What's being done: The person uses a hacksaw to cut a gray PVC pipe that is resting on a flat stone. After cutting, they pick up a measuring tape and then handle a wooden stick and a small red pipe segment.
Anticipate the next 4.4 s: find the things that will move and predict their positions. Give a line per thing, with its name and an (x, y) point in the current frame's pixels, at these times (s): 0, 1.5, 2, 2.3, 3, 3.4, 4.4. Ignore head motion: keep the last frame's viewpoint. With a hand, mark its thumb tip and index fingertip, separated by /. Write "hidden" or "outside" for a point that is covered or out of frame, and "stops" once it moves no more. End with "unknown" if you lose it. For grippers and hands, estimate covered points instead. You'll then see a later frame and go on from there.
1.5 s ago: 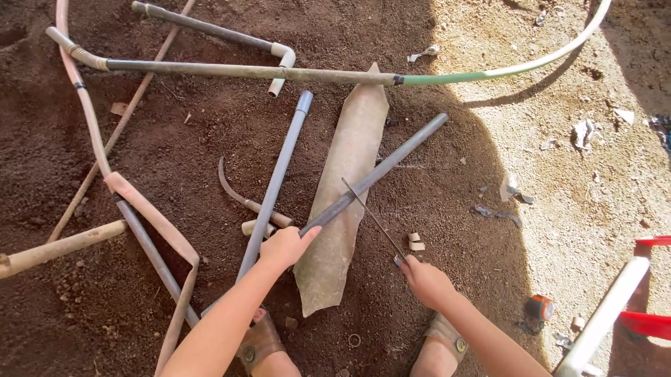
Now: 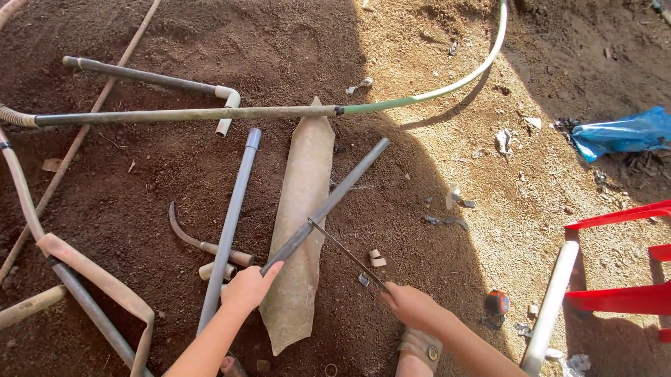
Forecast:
hacksaw blade: (350, 256) (334, 240) (349, 254) (322, 231) (316, 225) stops
left hand: (280, 260)/(264, 289) (284, 263)/(267, 291) (281, 264)/(267, 290) (283, 262)/(266, 289) (286, 268)/(264, 288) (285, 273)/(261, 285) (285, 272)/(267, 274)
right hand: (380, 295)/(390, 303) (369, 283)/(373, 283) (381, 299)/(386, 295) (357, 273)/(363, 274) (347, 264)/(356, 267) stops

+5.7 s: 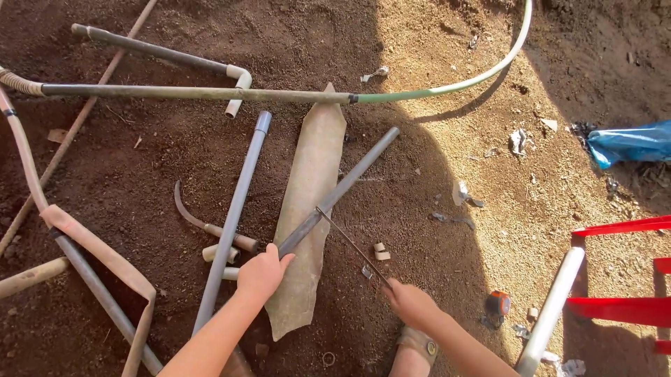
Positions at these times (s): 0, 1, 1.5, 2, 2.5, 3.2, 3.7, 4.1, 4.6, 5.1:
dark gray PVC pipe: (307, 225) (309, 225) (308, 220) (304, 226) (307, 232) (302, 226) (298, 227) (300, 219) (300, 212) (252, 208)
hacksaw blade: (354, 247) (348, 240) (352, 218) (358, 229) (360, 234) (345, 238) (344, 238) (359, 231) (367, 226) (367, 230)
left hand: (293, 257)/(271, 262) (290, 254)/(274, 263) (287, 246)/(274, 264) (280, 244)/(276, 272) (288, 267)/(273, 279) (271, 253)/(269, 276) (270, 251)/(268, 277) (264, 249)/(257, 267) (268, 259)/(259, 274) (240, 236)/(238, 257)
right hand: (383, 292)/(389, 300) (378, 281)/(386, 292) (378, 268)/(379, 269) (386, 274)/(387, 279) (385, 281)/(389, 285) (379, 280)/(380, 284) (377, 284)/(379, 284) (383, 279)/(382, 278) stops

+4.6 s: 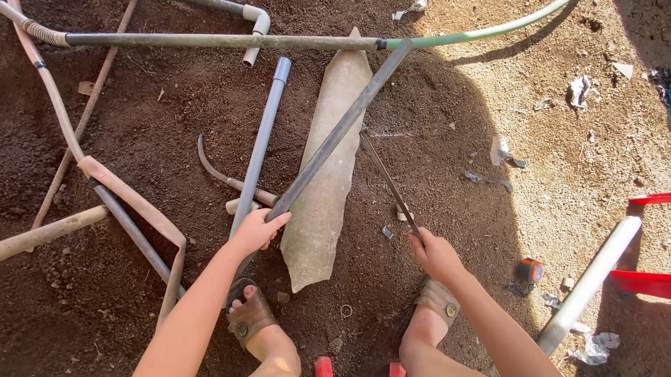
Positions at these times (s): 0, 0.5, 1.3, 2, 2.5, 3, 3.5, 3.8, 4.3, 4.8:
dark gray PVC pipe: (312, 168) (268, 162) (285, 156) (263, 140) (257, 139) (217, 131) stops
light blue-gray PVC pipe: (255, 168) (255, 168) (255, 168) (255, 168) (255, 168) (236, 156) (212, 156) (216, 155) (212, 164) (240, 137)
blue-gray pipe coupling: (282, 69) (282, 69) (282, 69) (282, 69) (282, 69) (264, 63) (222, 54) (232, 54) (228, 44) (263, 5)
left hand: (287, 215)/(279, 229) (259, 192)/(259, 213) (269, 203)/(265, 201) (230, 213)/(234, 227) (227, 215)/(229, 227) (218, 212)/(222, 228) (202, 217)/(211, 231) (203, 216)/(210, 230) (202, 216)/(207, 228) (240, 219)/(228, 225)
right hand: (410, 239)/(410, 237) (408, 242)/(408, 242) (410, 243)/(415, 253) (411, 243)/(412, 248) (410, 244)/(409, 248) (410, 245)/(408, 247) (408, 245)/(408, 249) (408, 245)/(409, 252) (409, 243)/(408, 246) (411, 241)/(412, 245)

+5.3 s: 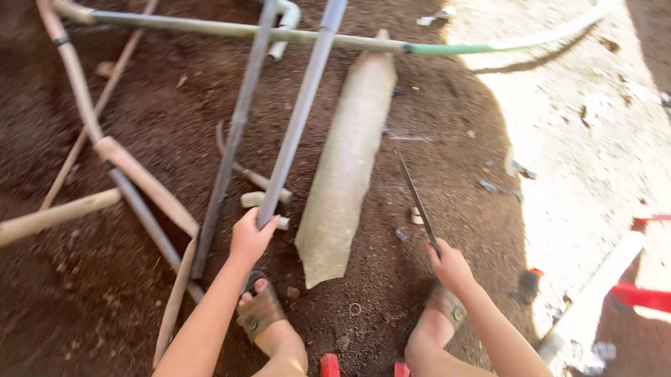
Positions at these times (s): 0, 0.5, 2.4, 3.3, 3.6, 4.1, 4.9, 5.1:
hacksaw blade: (418, 203) (454, 197) (460, 203) stops
light blue-gray PVC pipe: (294, 131) (332, 171) (321, 170) (331, 179) (330, 185) (325, 173) (307, 220) (315, 232)
blue-gray pipe coupling: (333, 14) (410, 78) (391, 96) (403, 99) (405, 97) (386, 88) (411, 141) (434, 166)
orange and black tape measure: (529, 281) (529, 281) (537, 273) (519, 226) (486, 233) (497, 240) (503, 241) (503, 241)
left hand: (277, 220)/(269, 218) (295, 224)/(288, 239) (279, 220)/(273, 231) (292, 227)/(287, 236) (297, 229)/(294, 235) (296, 228)/(287, 238) (270, 263)/(246, 272) (273, 265)/(249, 272)
right hand: (429, 247)/(428, 248) (460, 241)/(463, 245) (525, 268)/(549, 269) (534, 227)/(512, 202) (497, 224)/(479, 211) (511, 226)/(496, 222) (481, 225)/(494, 222) (498, 189)/(501, 175)

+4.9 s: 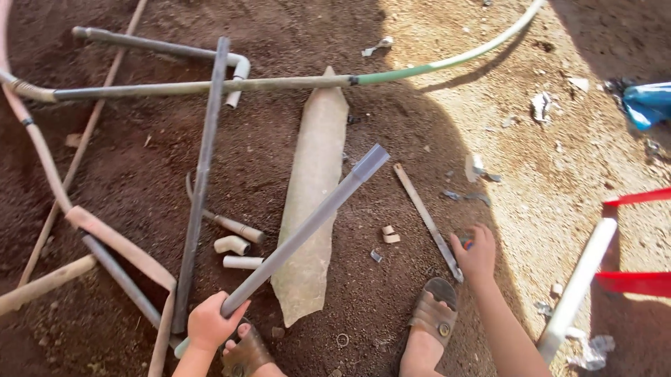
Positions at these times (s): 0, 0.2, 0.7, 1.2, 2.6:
light blue-gray PVC pipe: (281, 254) (290, 264) (316, 283) (344, 299) (222, 205)
blue-gray pipe coupling: (370, 163) (396, 184) (434, 224) (482, 232) (450, 245)
left hand: (248, 303)/(225, 315) (253, 304)/(229, 316) (258, 315)/(244, 318) (275, 361)/(255, 354) (212, 263)/(209, 270)
right hand: (450, 233)/(463, 229) (448, 200)/(453, 184) (444, 200)/(450, 207) (498, 217)/(501, 225) (450, 239)/(443, 227)

